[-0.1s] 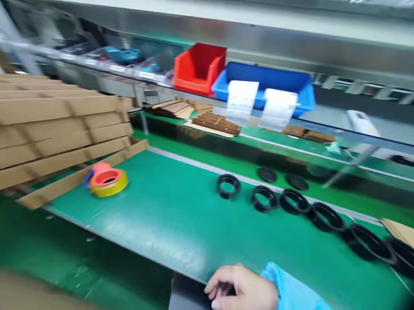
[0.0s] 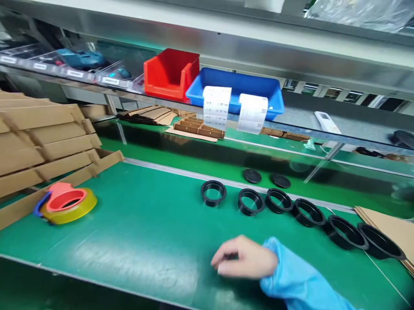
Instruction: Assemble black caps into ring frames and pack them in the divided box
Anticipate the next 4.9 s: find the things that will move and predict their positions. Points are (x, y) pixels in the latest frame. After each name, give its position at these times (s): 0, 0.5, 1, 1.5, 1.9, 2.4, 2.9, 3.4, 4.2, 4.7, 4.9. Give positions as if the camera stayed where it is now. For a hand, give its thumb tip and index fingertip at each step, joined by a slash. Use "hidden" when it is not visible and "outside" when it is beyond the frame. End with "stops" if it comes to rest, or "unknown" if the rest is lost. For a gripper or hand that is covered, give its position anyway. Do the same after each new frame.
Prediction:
round black vent cap: (252, 176) (252, 173) (241, 213) (243, 270) (245, 272) (233, 261) (246, 235) (219, 235) (194, 209) stops
black ring frame: (213, 193) (213, 193) (213, 193) (213, 193) (213, 193) (213, 193) (213, 193) (214, 246) hidden hidden hidden
round black vent cap: (280, 180) (280, 180) (280, 180) (280, 180) (280, 180) (280, 180) (280, 180) (280, 180) (280, 180) (272, 173) (260, 171)
right hand: (218, 255)/(214, 255) (254, 168)/(257, 169) (256, 217)/(256, 222) (255, 253)/(238, 247) (259, 249)/(239, 255) (254, 298)/(235, 254) (247, 250)/(246, 215) (222, 252)/(220, 216) (229, 201)/(226, 192) (270, 168)/(274, 169) (264, 170)/(263, 180)

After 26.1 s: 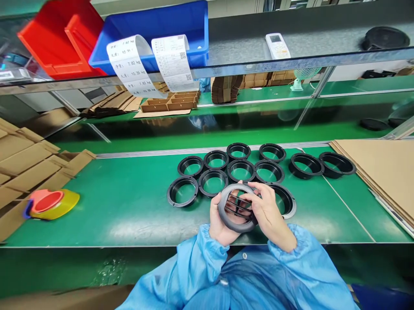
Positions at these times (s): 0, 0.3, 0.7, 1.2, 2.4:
round black vent cap: (238, 208) (239, 207) (240, 208) (242, 207) (261, 208)
left hand: (222, 193)/(240, 183) (221, 192)/(240, 182) (221, 190)/(240, 186) (223, 187)/(242, 186) (271, 226)/(265, 188)
right hand: (253, 202)/(241, 199) (254, 201)/(241, 197) (258, 200)/(242, 197) (260, 198)/(244, 197) (274, 214)/(261, 200)

